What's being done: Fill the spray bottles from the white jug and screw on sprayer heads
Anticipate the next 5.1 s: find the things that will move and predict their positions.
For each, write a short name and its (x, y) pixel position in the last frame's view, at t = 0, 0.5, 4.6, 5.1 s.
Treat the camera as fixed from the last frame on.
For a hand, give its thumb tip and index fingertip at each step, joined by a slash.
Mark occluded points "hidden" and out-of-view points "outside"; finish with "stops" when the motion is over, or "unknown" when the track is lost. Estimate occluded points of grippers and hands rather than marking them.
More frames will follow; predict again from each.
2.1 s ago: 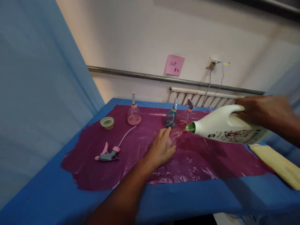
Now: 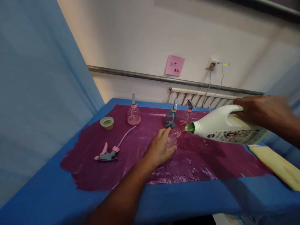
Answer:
grey and pink sprayer head: (107, 155) (107, 155) (177, 112) (174, 121)
right hand: (235, 111)/(241, 112) (235, 110)/(240, 111) (175, 122)/(173, 117) (175, 129)/(171, 123)

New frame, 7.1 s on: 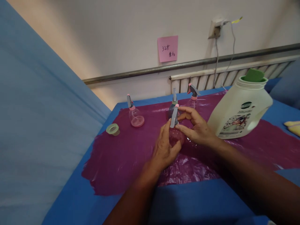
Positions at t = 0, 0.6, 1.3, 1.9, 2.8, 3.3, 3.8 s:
clear pink spray bottle: (176, 136) (175, 135) (175, 137) (175, 137) (176, 137) (176, 134) (157, 119)
grey and pink sprayer head: (174, 117) (175, 115) (175, 116) (175, 117) (176, 116) (177, 113) (156, 100)
left hand: (178, 141)/(171, 120) (181, 140)/(173, 120) (181, 139)/(174, 120) (181, 140)/(173, 119) (181, 140)/(172, 119) (174, 140)/(167, 123) (179, 147)/(183, 147)
right hand: (176, 127)/(177, 108) (177, 126)/(178, 105) (172, 128)/(178, 106) (174, 127)/(179, 107) (175, 128)/(179, 117) (173, 124)/(177, 118) (153, 107)/(155, 104)

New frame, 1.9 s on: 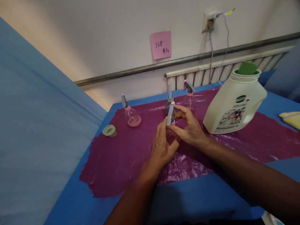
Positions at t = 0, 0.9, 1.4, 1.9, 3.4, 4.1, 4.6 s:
clear pink spray bottle: (172, 135) (173, 135) (174, 132) (154, 117) (150, 114) stops
grey and pink sprayer head: (171, 115) (171, 114) (173, 110) (151, 98) (145, 98) stops
teal spray bottle: (168, 106) (168, 106) (168, 106) (168, 106) (169, 118) (173, 133) (173, 133)
grey and pale green sprayer head: (170, 92) (170, 92) (170, 92) (170, 92) (174, 96) (175, 114) (172, 116)
left hand: (178, 138)/(169, 118) (178, 137)/(168, 118) (171, 138)/(163, 121) (177, 145)/(180, 145) (170, 138)/(173, 130) (180, 138)/(173, 123) (180, 137)/(172, 122)
right hand: (170, 125)/(174, 105) (171, 126)/(175, 115) (169, 122)/(172, 116) (148, 106)/(151, 103) (169, 108)/(172, 102) (172, 125)/(176, 111) (173, 126)/(177, 108)

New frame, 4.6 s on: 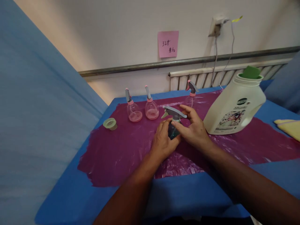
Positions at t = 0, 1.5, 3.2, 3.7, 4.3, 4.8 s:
grey and pale green sprayer head: (174, 113) (176, 113) (118, 162) stops
left hand: (180, 134)/(173, 119) (180, 135)/(175, 120) (185, 138)/(176, 120) (181, 140)/(173, 118) (178, 136)/(168, 118) (178, 137)/(169, 117)

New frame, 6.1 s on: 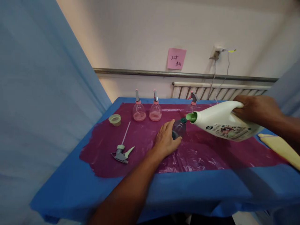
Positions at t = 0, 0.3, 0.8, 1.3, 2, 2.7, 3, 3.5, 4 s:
white detergent jug: (224, 121) (226, 119) (228, 115) (228, 114) stops
right hand: (232, 108)/(235, 106) (233, 107)/(236, 104) (233, 102)/(238, 101) (233, 101)/(240, 100) (235, 99)/(239, 98) stops

